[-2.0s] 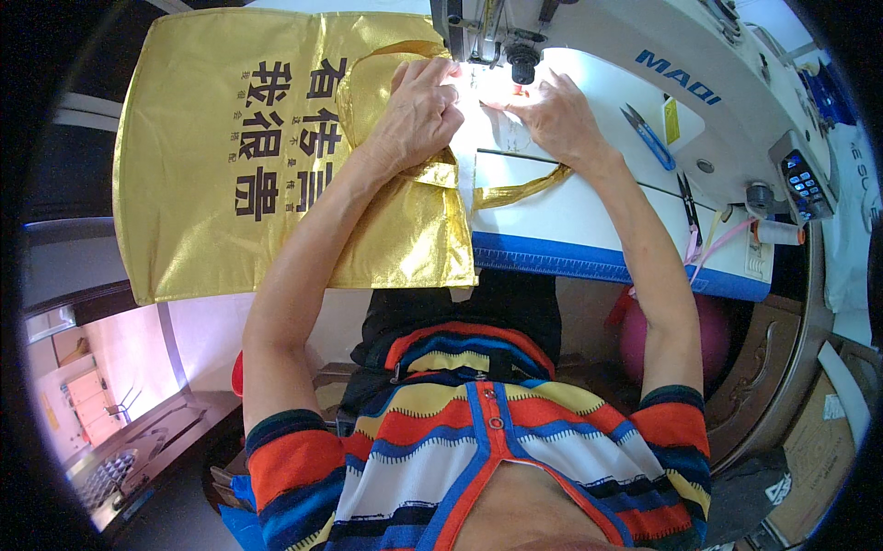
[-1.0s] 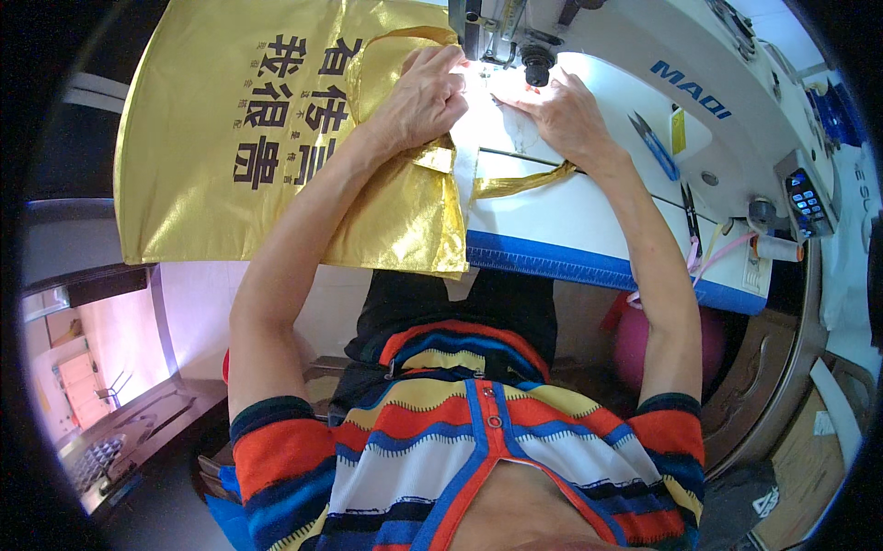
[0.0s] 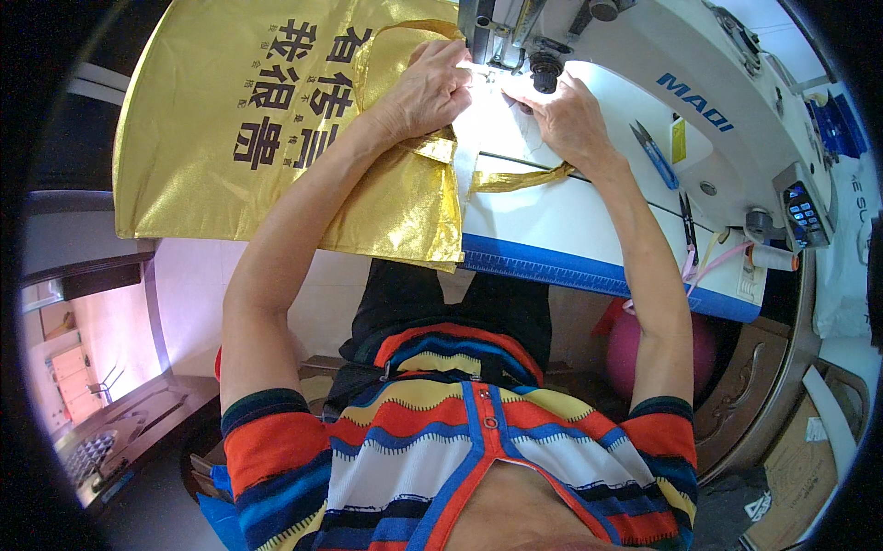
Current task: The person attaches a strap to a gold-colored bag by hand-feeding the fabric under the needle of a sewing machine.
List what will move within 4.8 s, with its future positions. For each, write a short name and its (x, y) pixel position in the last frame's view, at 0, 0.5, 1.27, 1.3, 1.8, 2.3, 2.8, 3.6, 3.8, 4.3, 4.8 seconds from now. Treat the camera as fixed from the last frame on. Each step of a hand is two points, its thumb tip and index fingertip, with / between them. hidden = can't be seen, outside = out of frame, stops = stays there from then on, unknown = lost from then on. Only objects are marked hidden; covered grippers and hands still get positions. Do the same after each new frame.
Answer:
gold tote bag with handles and black lettering: (299, 113) (302, 110) (303, 110) (302, 111) (302, 112) (305, 110) (305, 111) (310, 114) (312, 115) (328, 113) (322, 115)
left hand: (460, 85)/(459, 86) (462, 87)/(462, 87) (468, 85)/(472, 81) (469, 85)/(473, 81) (460, 81)/(474, 77) (465, 81)/(485, 73) (471, 84)/(475, 79) (478, 81)/(481, 80) (476, 83)/(479, 81) (492, 88)/(494, 86) (482, 84)/(489, 80)
right hand: (527, 101)/(503, 88) (532, 99)/(505, 83) (558, 59)/(550, 59) (557, 59)/(549, 59) (552, 81)/(553, 82) (560, 61)/(552, 59) (557, 49)/(546, 42) (557, 78)/(555, 73) (560, 71)/(555, 69) (568, 107)/(569, 97) (551, 94)/(551, 97)

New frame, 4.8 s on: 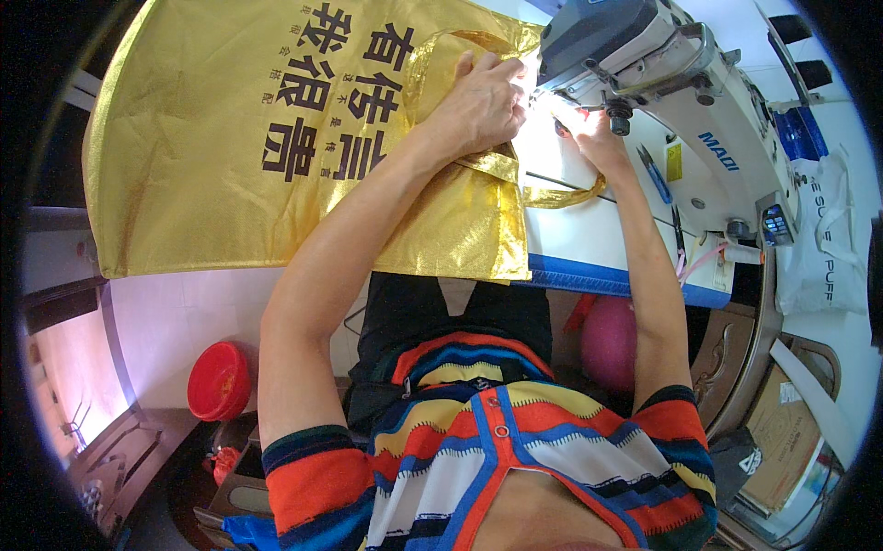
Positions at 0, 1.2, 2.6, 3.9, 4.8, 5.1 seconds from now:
left hand: (515, 104)/(517, 99) (508, 100)/(512, 94) (493, 103)/(487, 94) (495, 105)/(490, 99) (500, 104)/(499, 90) (495, 104)/(481, 110)
right hand: (559, 113)/(557, 115) (550, 108)/(556, 105) (564, 82)/(552, 79) (561, 113)/(560, 102) (560, 104)/(568, 114) (560, 104)/(572, 118)

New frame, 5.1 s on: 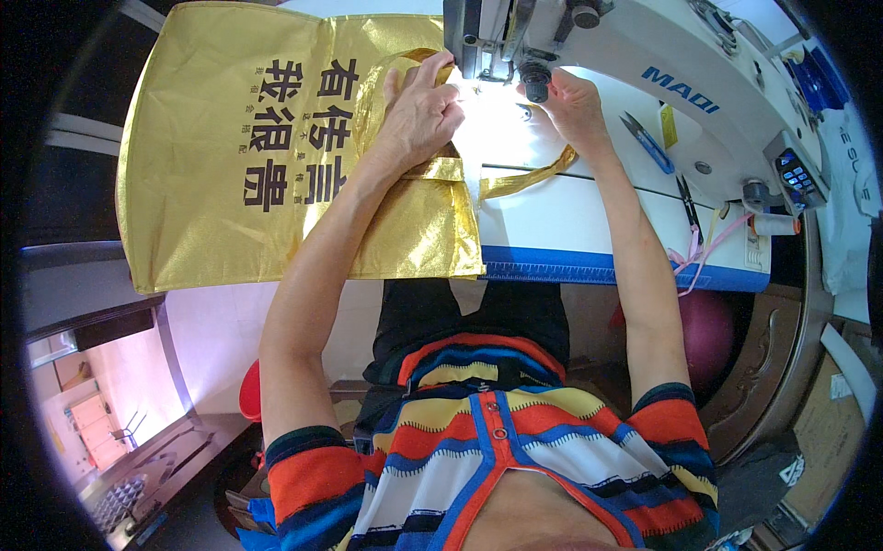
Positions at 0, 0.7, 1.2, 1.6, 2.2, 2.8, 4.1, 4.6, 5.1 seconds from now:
left hand: (451, 105)/(445, 113) (452, 105)/(449, 109) (451, 104)/(445, 111) (451, 104)/(447, 110) (451, 104)/(449, 111) (453, 106)/(449, 112) (450, 107)/(455, 95) (452, 106)/(452, 103) (448, 105)/(458, 91)
right hand: (522, 90)/(539, 101) (523, 90)/(540, 103) (522, 89)/(539, 102) (522, 89)/(538, 101) (523, 89)/(539, 100) (527, 87)/(541, 99) (523, 89)/(543, 96) (520, 91)/(525, 85) (519, 91)/(526, 79)

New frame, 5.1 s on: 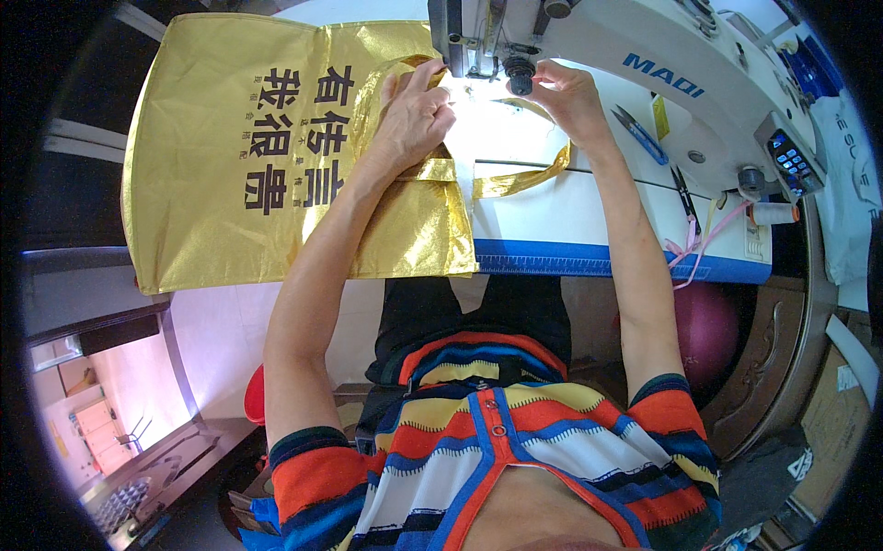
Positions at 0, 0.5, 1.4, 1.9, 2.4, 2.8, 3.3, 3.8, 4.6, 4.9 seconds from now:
left hand: (441, 107)/(450, 93) (440, 108)/(443, 106) (435, 110)/(435, 106) (441, 113)/(444, 105) (441, 109)/(447, 99) (443, 110)/(449, 100) (443, 109)/(447, 103) (441, 110)/(446, 102) (434, 109)/(437, 105) (433, 108)/(436, 103)
right hand: (509, 90)/(516, 78) (506, 89)/(510, 86) (505, 90)/(513, 88) (509, 84)/(524, 91) (513, 83)/(528, 85) (525, 83)/(537, 75) (510, 84)/(528, 83) (510, 87)/(527, 88) (505, 94)/(522, 89) (501, 92)/(515, 93)

